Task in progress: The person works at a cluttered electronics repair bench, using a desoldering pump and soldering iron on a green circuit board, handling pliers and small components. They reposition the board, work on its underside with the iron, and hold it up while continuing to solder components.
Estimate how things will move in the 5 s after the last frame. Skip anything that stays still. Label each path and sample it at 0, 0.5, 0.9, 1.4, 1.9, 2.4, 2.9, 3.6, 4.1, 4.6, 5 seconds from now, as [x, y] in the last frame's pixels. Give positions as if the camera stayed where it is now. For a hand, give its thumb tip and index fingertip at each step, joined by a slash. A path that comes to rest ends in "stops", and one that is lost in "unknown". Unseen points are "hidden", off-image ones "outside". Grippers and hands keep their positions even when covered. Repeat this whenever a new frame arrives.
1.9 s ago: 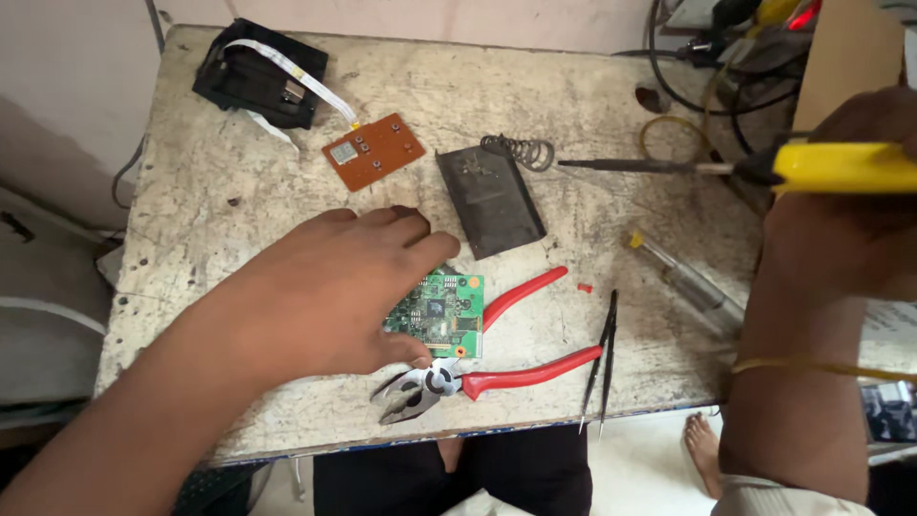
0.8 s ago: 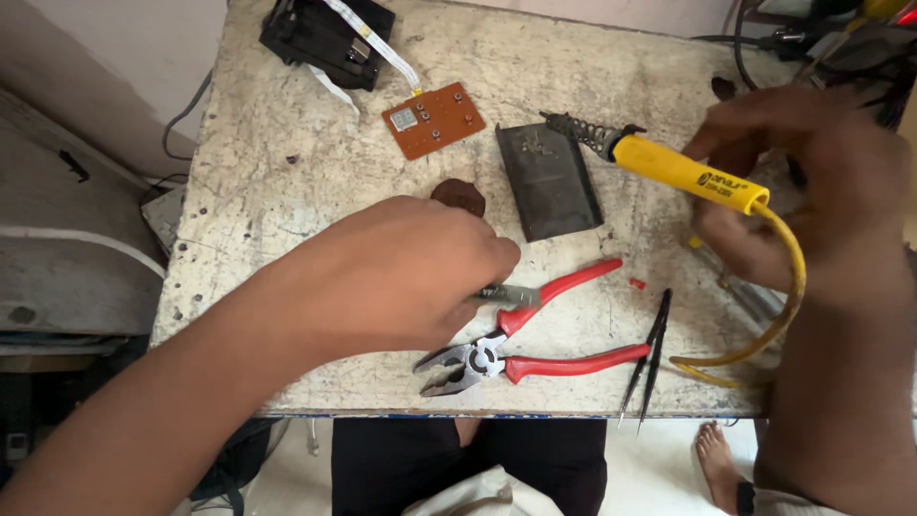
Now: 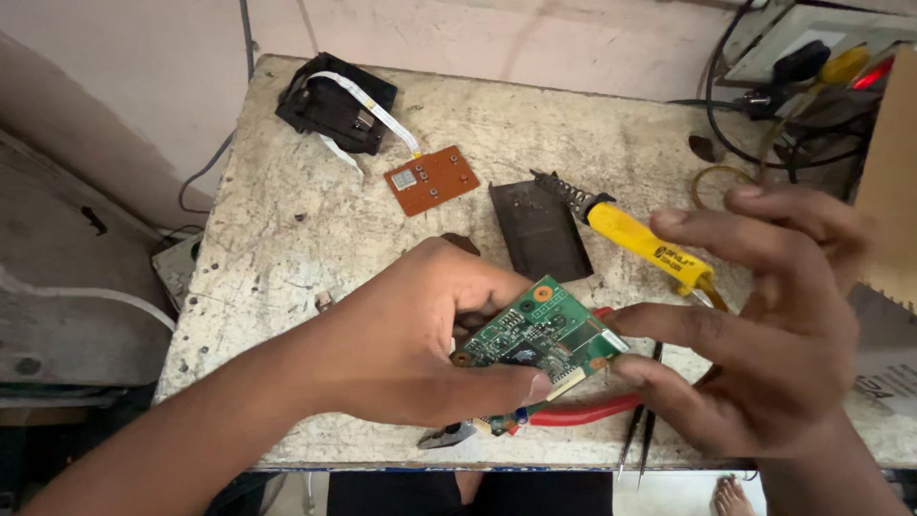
green circuit board: [533, 348] [530, 344] [527, 343] [540, 333] [534, 337] [533, 333] [537, 348] [532, 347] [552, 321] [453, 225] [468, 225]
left hand: [537, 391]/[558, 367] [540, 380]/[554, 359] [536, 356]/[551, 328] [537, 381]/[550, 363] [549, 365]/[562, 357] [556, 444]/[566, 371] [559, 396]/[589, 386] [545, 382]/[569, 372] [550, 301]/[560, 308] [466, 219]/[443, 199] [469, 216]/[454, 181]
right hand: [608, 368]/[622, 313] [600, 346]/[618, 317] [594, 338]/[618, 319] [632, 398]/[630, 398] [602, 386]/[641, 381] [611, 351]/[657, 380] [601, 353]/[636, 374] [610, 341]/[659, 387] [645, 356]/[663, 325] [674, 252]/[676, 228] [621, 303]/[624, 277]

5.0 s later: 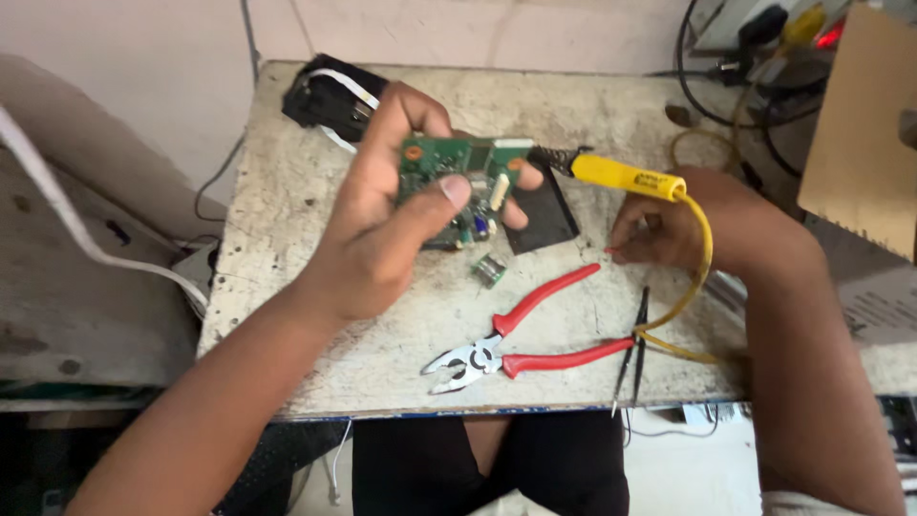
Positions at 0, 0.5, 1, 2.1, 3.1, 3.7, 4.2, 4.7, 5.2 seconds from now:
green circuit board: [458, 186] [502, 218] [548, 254] [572, 311] [561, 290] [547, 272] [549, 270] [553, 273] [562, 280]
small red LED: [609, 251] hidden hidden [597, 318] [563, 266] [555, 248] [555, 251] [555, 255] hidden
left hand: [459, 178]/[444, 148] [497, 218]/[496, 198] [530, 270]/[535, 255] [554, 365]/[583, 297] [550, 306]/[573, 275] [563, 281]/[575, 259] [560, 288]/[572, 261] [549, 294]/[571, 268] [553, 325]/[551, 265]
right hand: [612, 264]/[613, 241] [768, 145]/[788, 119] [649, 334]/[643, 299] [637, 363]/[639, 377] [602, 335]/[601, 327] [615, 290]/[600, 305] [613, 294]/[600, 309] [617, 293]/[603, 313] [586, 321]/[595, 321]

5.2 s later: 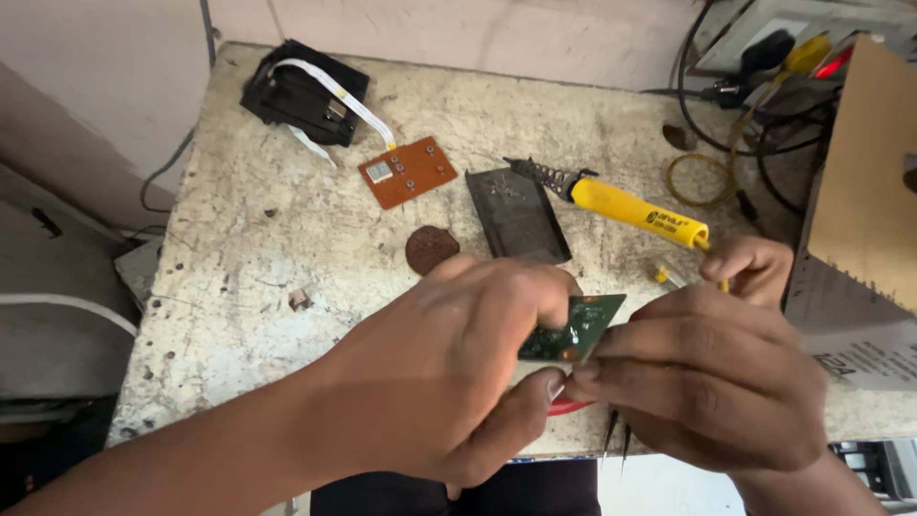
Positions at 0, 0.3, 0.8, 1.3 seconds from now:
green circuit board: [562, 330] [573, 343] [576, 356] [575, 356]
left hand: [549, 382]/[551, 315] [552, 413]/[547, 353] [552, 403]/[552, 378] [558, 408]/[549, 381]
right hand: [586, 377]/[598, 380] [591, 377]/[604, 394] [592, 379]/[634, 394] [615, 413]/[667, 398]

